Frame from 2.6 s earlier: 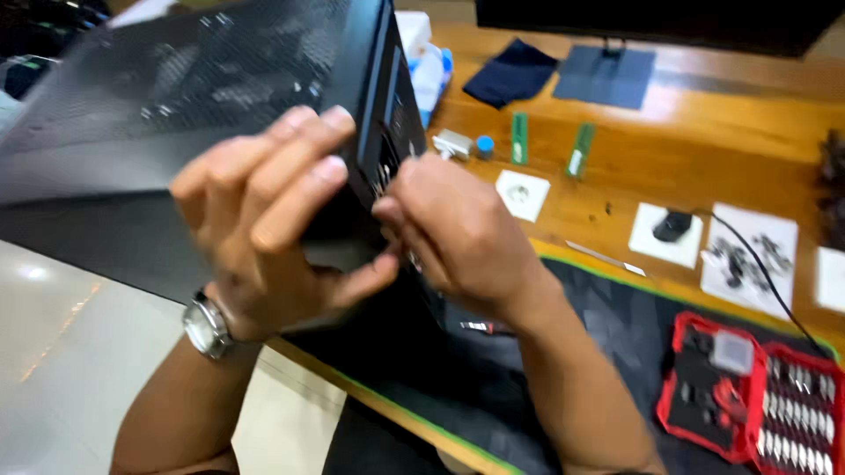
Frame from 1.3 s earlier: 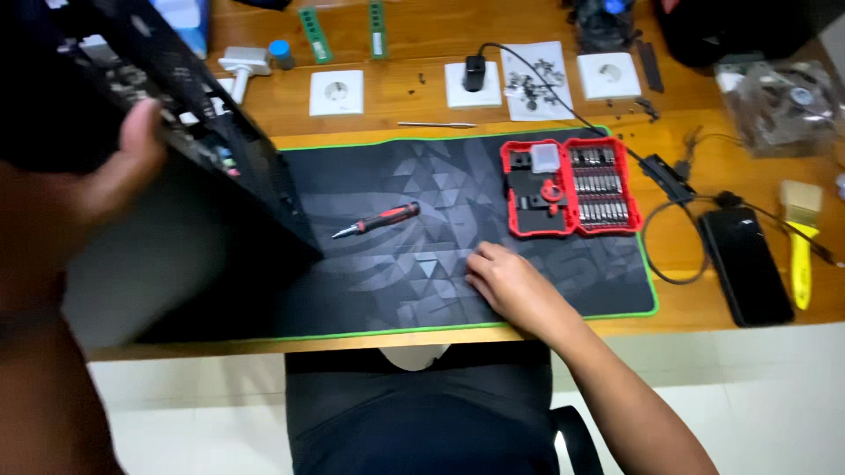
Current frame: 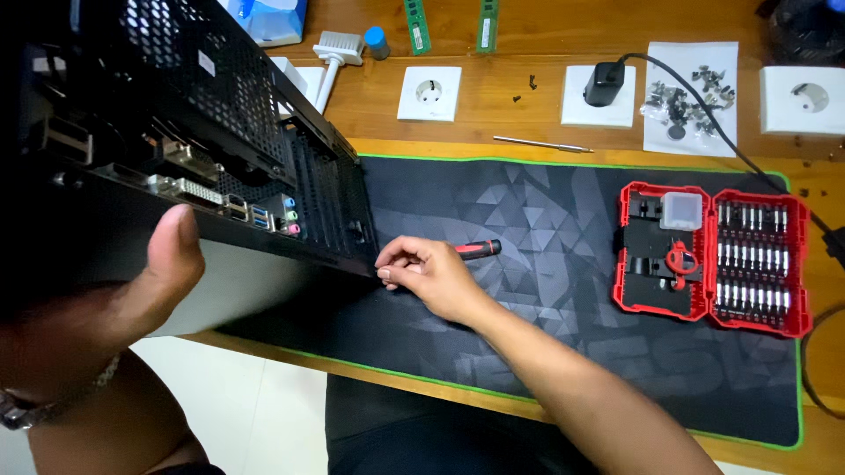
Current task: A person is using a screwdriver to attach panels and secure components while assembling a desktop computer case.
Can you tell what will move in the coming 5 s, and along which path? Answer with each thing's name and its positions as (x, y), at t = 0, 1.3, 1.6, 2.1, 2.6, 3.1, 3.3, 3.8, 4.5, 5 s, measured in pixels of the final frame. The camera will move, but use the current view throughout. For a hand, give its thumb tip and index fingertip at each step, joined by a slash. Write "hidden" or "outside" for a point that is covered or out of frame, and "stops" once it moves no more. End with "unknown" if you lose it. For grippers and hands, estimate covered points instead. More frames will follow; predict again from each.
left hand: (192, 234)/(69, 135) (184, 198)/outside (177, 196)/outside (176, 193)/outside (167, 194)/outside (150, 214)/outside (164, 201)/outside (186, 193)/outside (260, 233)/(122, 260) (352, 290)/(371, 280)
right hand: (382, 271)/(380, 269) (379, 270)/(379, 270) (379, 271)/(378, 270) (377, 270)/(377, 278) (378, 273)/(377, 278) (378, 277)/(376, 278) (377, 279)/(379, 280) (373, 321)/(376, 319) (373, 315)/(371, 311) (381, 306)/(382, 304)

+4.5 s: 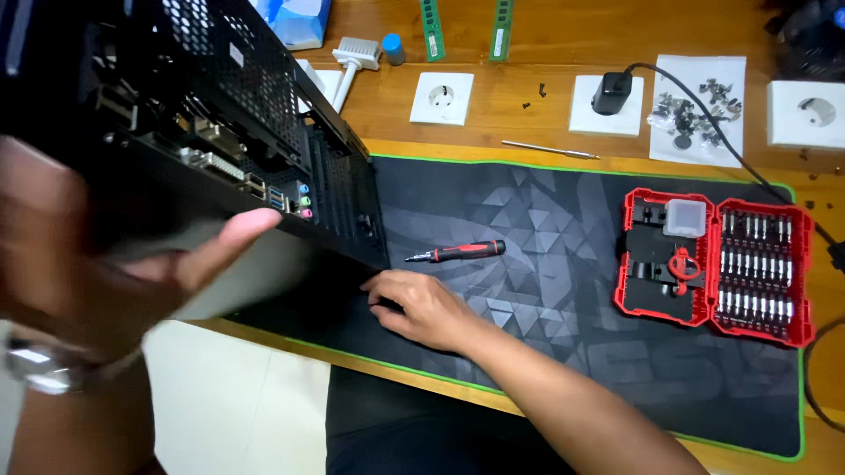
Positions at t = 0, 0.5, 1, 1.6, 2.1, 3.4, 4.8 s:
left hand: (269, 223)/(141, 236) (355, 283)/(373, 275) (353, 285)/(382, 270) (359, 282)/(381, 264) (357, 290)/(377, 272) stops
right hand: (373, 310)/(372, 306) (382, 301)/(384, 299) (387, 261)/(384, 259) (387, 262)/(381, 261) stops

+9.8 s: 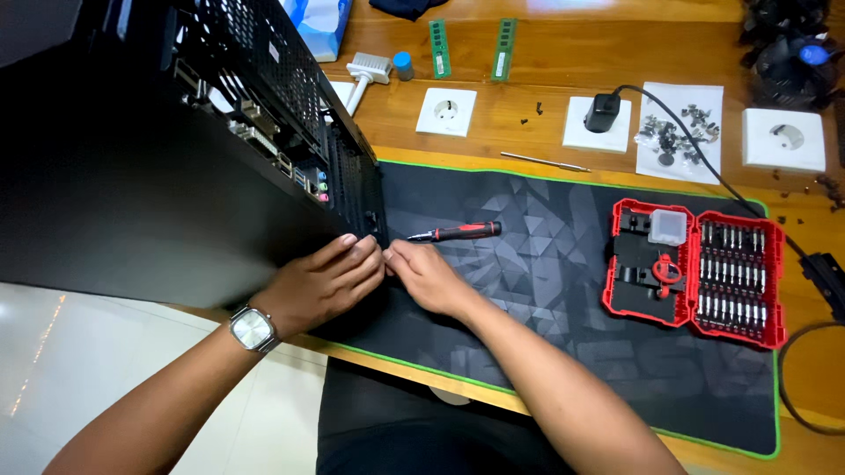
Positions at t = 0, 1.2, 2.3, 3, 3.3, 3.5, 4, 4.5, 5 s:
red and black screwdriver: (454, 232) (438, 249) (437, 254) (433, 252) stops
left hand: (366, 280)/(391, 266) (361, 282)/(395, 264) (364, 282)/(393, 256) (363, 277)/(387, 246) (365, 276)/(387, 248) (364, 276)/(387, 255) stops
right hand: (386, 255)/(393, 269) (446, 253)/(451, 247) (444, 264)/(440, 251) (440, 263)/(438, 246) (438, 256)/(446, 248) (433, 239)/(450, 257) (435, 251)/(448, 259) (431, 256)/(438, 252) (436, 259)/(442, 244)

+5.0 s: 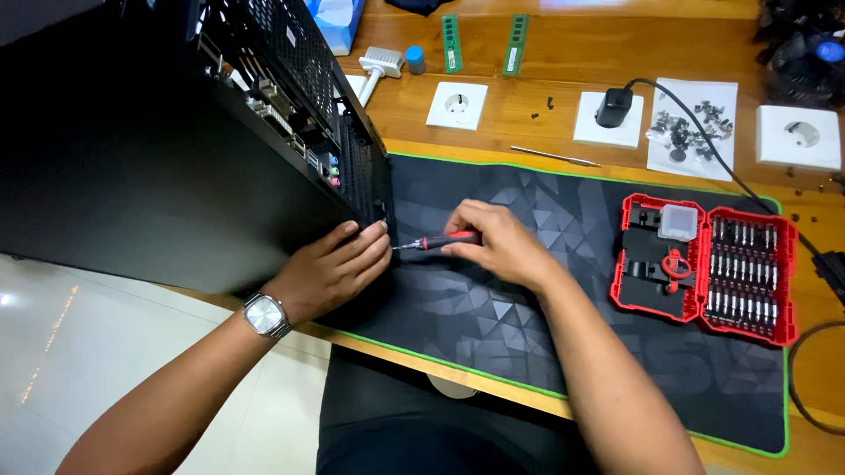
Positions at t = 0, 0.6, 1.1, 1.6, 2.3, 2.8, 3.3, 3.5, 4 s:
red and black screwdriver: (442, 240) (440, 245) (441, 245) (440, 245) (354, 115) (332, 105) (333, 75) (336, 59) (342, 54)
left hand: (373, 264)/(395, 247) (375, 268)/(402, 249) (377, 265)/(399, 242) (377, 278)/(401, 258) (212, 85)/outside (226, 87)/outside (209, 70)/outside (197, 68)/outside (203, 61)/outside
right hand: (444, 251)/(451, 236) (441, 252)/(449, 239) (442, 256)/(449, 242) (440, 258)/(449, 244) (356, 132)/(356, 98) (328, 125)/(332, 83) (342, 85)/(334, 37) (343, 84)/(365, 37) (351, 83)/(366, 30)

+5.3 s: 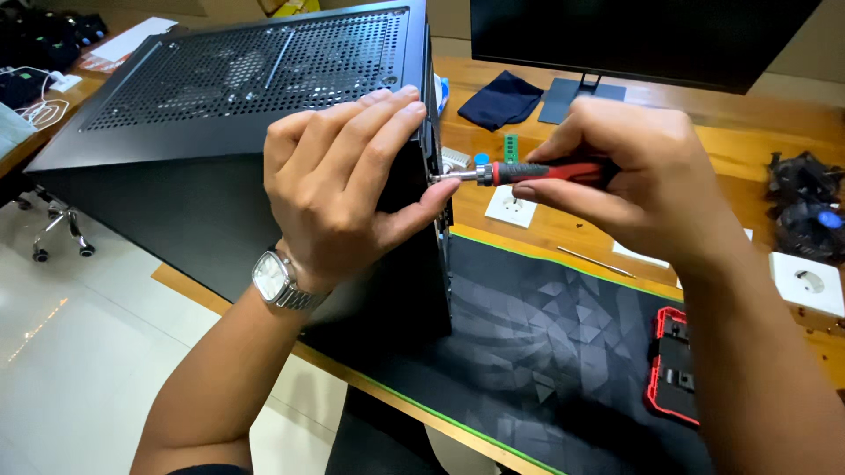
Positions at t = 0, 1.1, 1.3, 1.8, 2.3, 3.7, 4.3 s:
red and black screwdriver: (520, 173) (521, 173) (518, 171) (519, 166) (516, 175) (494, 323) (492, 317)
left hand: (462, 167)/(421, 112) (468, 181)/(426, 109) (470, 179)/(425, 107) (468, 181)/(425, 108) (468, 187)/(423, 105) (455, 167)/(423, 106) (456, 168)/(422, 104)
right hand: (520, 195)/(547, 170) (511, 191)/(536, 163) (514, 184)/(536, 159) (506, 186)/(530, 158) (506, 191)/(529, 172) (493, 329)/(495, 324) (493, 325)/(492, 312)

